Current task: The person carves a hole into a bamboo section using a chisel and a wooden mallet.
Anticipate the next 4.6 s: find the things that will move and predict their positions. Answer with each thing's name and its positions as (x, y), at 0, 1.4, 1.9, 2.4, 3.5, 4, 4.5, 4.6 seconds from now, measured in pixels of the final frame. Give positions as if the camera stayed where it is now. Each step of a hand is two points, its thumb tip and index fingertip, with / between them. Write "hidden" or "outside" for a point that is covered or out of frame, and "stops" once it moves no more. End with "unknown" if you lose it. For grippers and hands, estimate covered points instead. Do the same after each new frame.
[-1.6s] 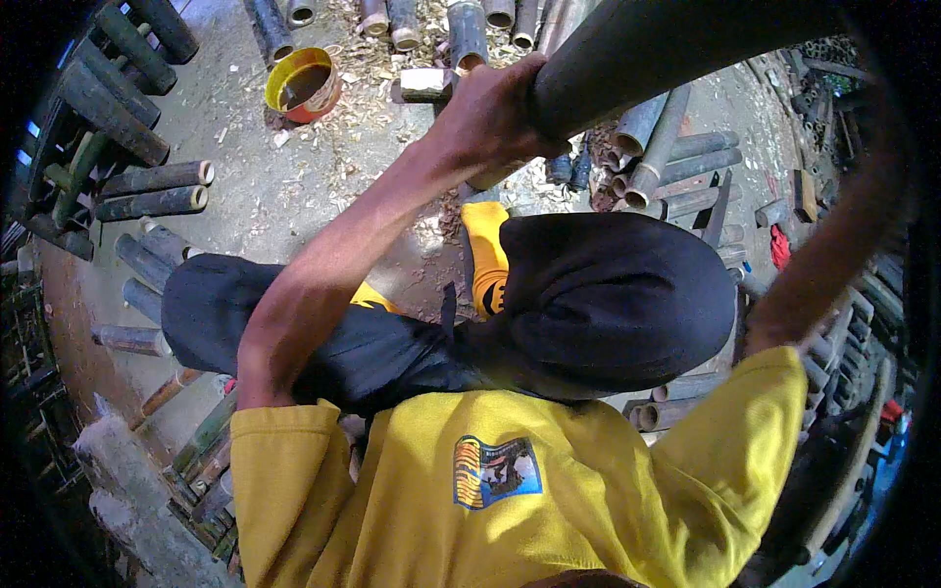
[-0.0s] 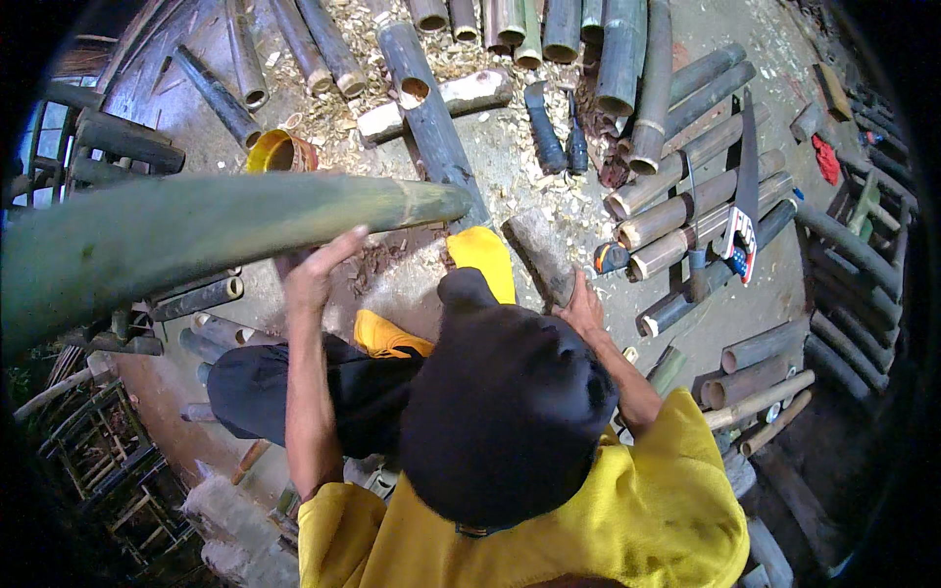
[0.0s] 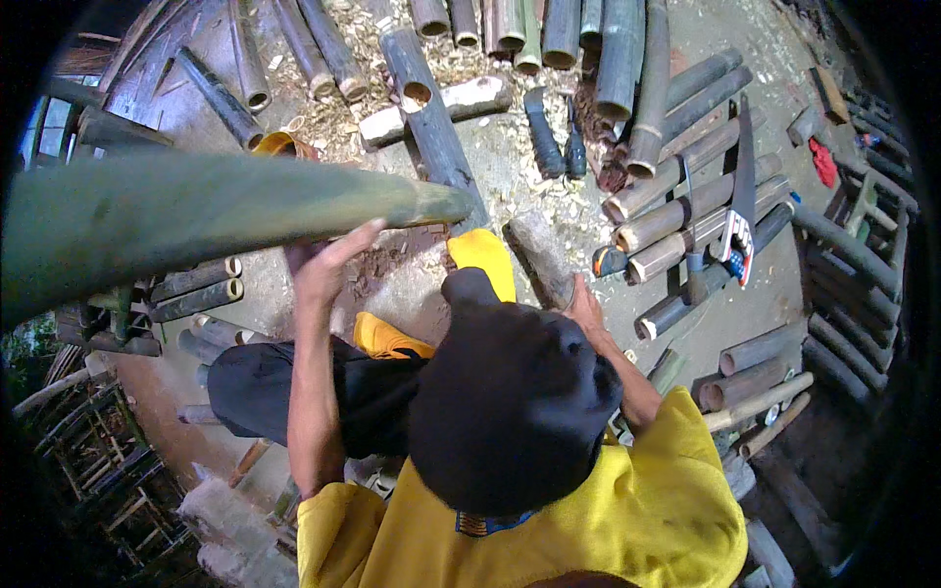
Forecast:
green bamboo pole: (279, 203) (590, 16) (601, 42) (601, 112) (567, 77) (631, 112) (678, 69) (661, 75)
wooden mallet: (544, 262) hidden (702, 176) hidden hidden hidden (533, 261) (533, 261)
left hand: (381, 222)/(354, 184) (537, 140)/(508, 90) (538, 151)/(509, 96) (491, 146)/(504, 144) (535, 240)/(502, 183) (510, 244)/(499, 206) (478, 224)/(474, 204) (481, 229)/(477, 208)
right hand: (553, 312)/(576, 274) (674, 390)/(724, 317) (638, 257)/(670, 176) (560, 149)/(560, 81) outside (594, 169)/(597, 174) (635, 128)/(650, 117) (584, 145)/(597, 134)

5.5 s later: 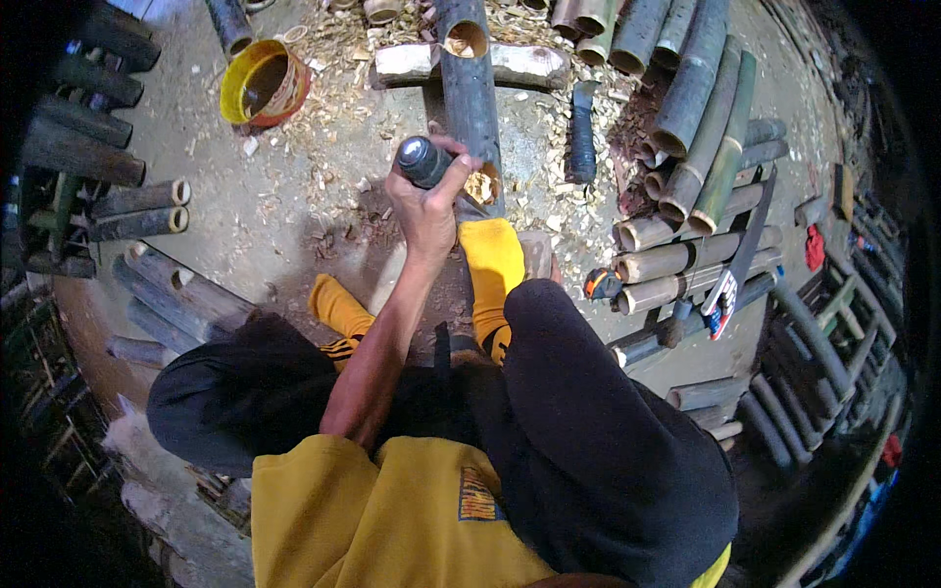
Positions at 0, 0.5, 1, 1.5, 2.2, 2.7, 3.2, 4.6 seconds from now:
black-handled chisel: (434, 169) (407, 162) (413, 157) (410, 161) (407, 174) (460, 158) (474, 159) (423, 181)
wooden mallet: (537, 257) (544, 271) (581, 259) (605, 216) (513, 111) (401, 77) (478, 119) (522, 76)
left hand: (467, 157)/(452, 143) (436, 144)/(416, 137) (443, 149)/(426, 143) (443, 144)/(430, 145) (454, 151)/(443, 153) (482, 161)/(469, 155) (520, 163)/(508, 137) (453, 196)/(448, 169)
right hand: (520, 306)/(549, 271) (548, 323)/(582, 288) (577, 315)/(615, 264) (605, 287)/(652, 208) (576, 223)/(592, 72) (478, 147)/(378, 68) (579, 176)/(518, 72) (527, 169)/outside

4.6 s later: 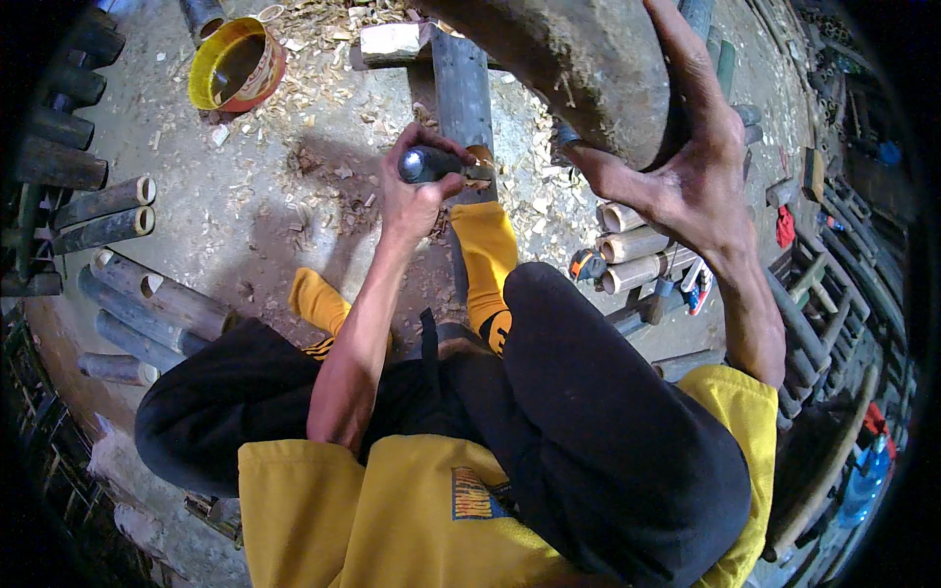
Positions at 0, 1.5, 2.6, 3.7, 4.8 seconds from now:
black-handled chisel: (434, 165) (408, 142) (514, 127) (448, 147) (420, 155)
wooden mallet: (581, 66) (602, 249) (615, 272) (507, 106) (444, 109)
left hand: (457, 180)/(451, 152) (431, 134)/(412, 124) (509, 154)/(517, 94) (472, 155)/(476, 124) (445, 168)/(437, 137)
right hand: (578, 160)/outside (595, 295)/(627, 229) (595, 303)/(644, 245) (562, 207)/(543, 95) (531, 183)/(457, 64)

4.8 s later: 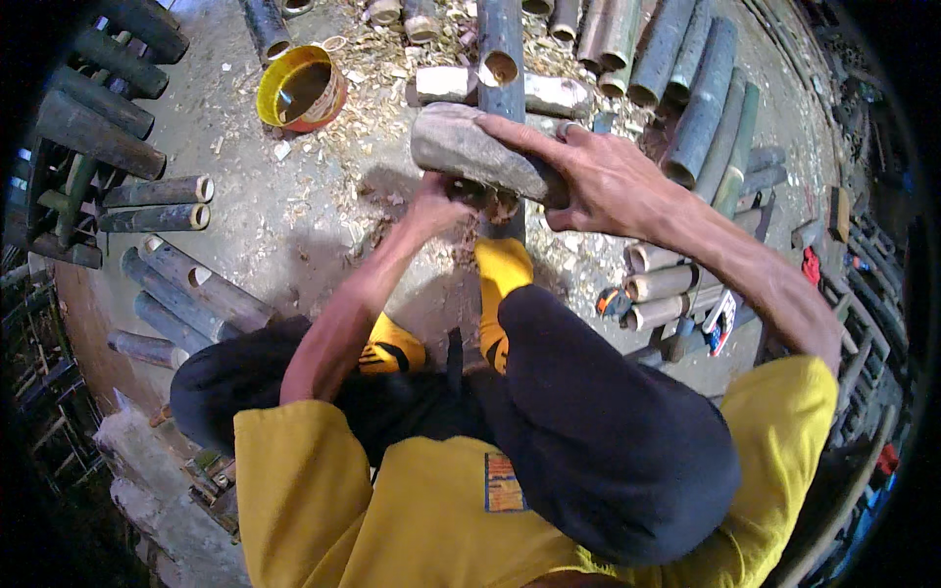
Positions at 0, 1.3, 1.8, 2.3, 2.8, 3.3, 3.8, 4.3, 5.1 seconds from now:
black-handled chisel: (465, 191) (554, 217) (525, 228) (469, 197) (494, 185) (519, 173) (454, 187) (511, 226) (613, 216)
wooden mallet: (488, 154) (686, 228) (551, 190) (517, 117) (459, 160) (643, 175) (537, 144) (600, 252) (569, 306)
left hand: (486, 204)/(480, 176) (563, 222)/(564, 196) (547, 223)/(545, 198) (509, 205)/(497, 187) (484, 207)/(476, 184) (534, 199)/(542, 163) (502, 208)/(501, 164) (539, 252)/(545, 235) (479, 196)/(460, 178)
right hand: (557, 220)/(499, 118) (638, 271)/(715, 222) (593, 262)/(596, 162) (572, 219)/(579, 90) (538, 184)/(496, 118) (628, 236)/(684, 151) (591, 240)/(616, 130) (586, 298)/(628, 240) (620, 240)/(635, 232)

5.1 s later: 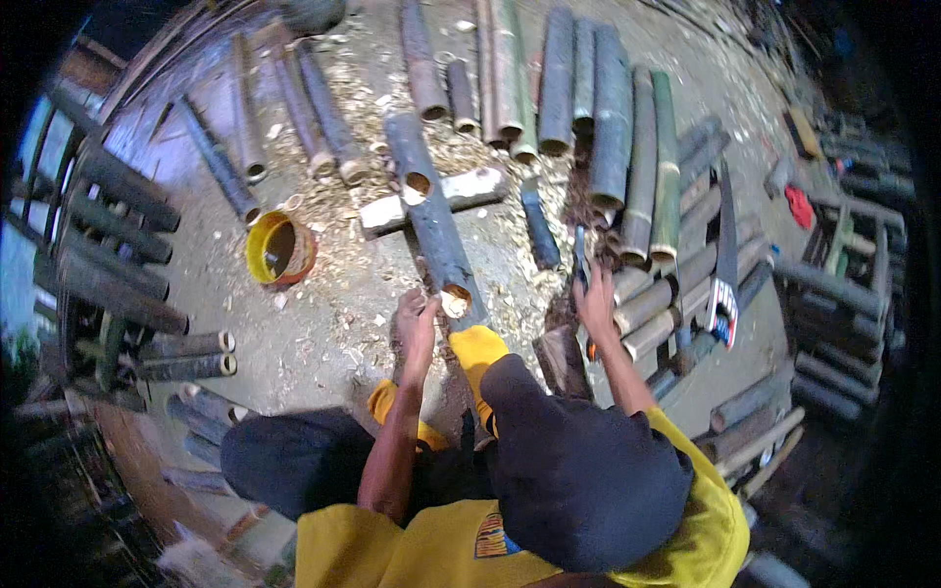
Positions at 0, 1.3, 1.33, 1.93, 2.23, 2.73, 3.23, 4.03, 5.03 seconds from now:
dark bamboo section with two holes: (438, 243) (430, 126) (433, 114) (369, 1) (390, 185) (442, 281) (448, 288) (481, 277) (465, 287)
black-handled chisel: (582, 265) hidden hidden hidden hidden hidden (582, 285) (582, 285) (591, 279)
left hand: (444, 298)/(427, 288) (396, 184)/(463, 167) (403, 189)/(469, 184) (397, 140)/(368, 100) (419, 201)/(402, 170) (448, 263)/(437, 260) (458, 269)/(444, 265) (485, 256)/(473, 259) (479, 283)/(463, 279)
right hand: (587, 285)/(598, 271) (463, 84)/outside (455, 68)/outside unknown

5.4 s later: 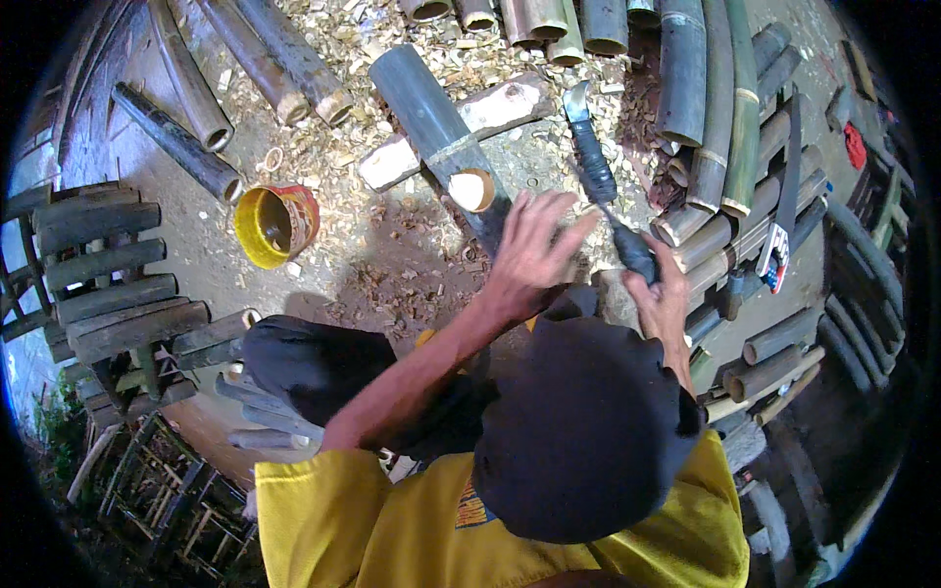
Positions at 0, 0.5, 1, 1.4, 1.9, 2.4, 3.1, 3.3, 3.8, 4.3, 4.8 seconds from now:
black-handled chisel: (629, 245) (439, 136) (460, 141) (464, 133) (489, 138) (491, 152) (459, 178) (441, 206) (446, 207) (463, 147) (434, 197)
wooden mallet: (615, 298) (608, 310) (606, 306) (605, 303) (668, 247) (687, 124) (505, 114) (442, 174) (420, 178) (633, 162) (461, 149)
left hand: (568, 253)/(585, 219) (463, 149)/(455, 123) (499, 154)/(481, 138) (503, 155)/(487, 145) (519, 161)/(501, 149) (506, 177)/(500, 151) (483, 206)/(479, 172) (472, 207)/(450, 170) (469, 216)/(456, 166) (484, 173)/(480, 156) (456, 218)/(460, 179)
right hand: (630, 273)/(645, 239) (607, 346)/(633, 308) (595, 351)/(614, 322) (593, 347)/(622, 310) (638, 302)/(694, 243) (636, 236)/(741, 112) (565, 252)/(604, 76) (537, 250)/(492, 145) (531, 232)/(456, 139) (624, 233)/(663, 144) (559, 234)/(518, 110)

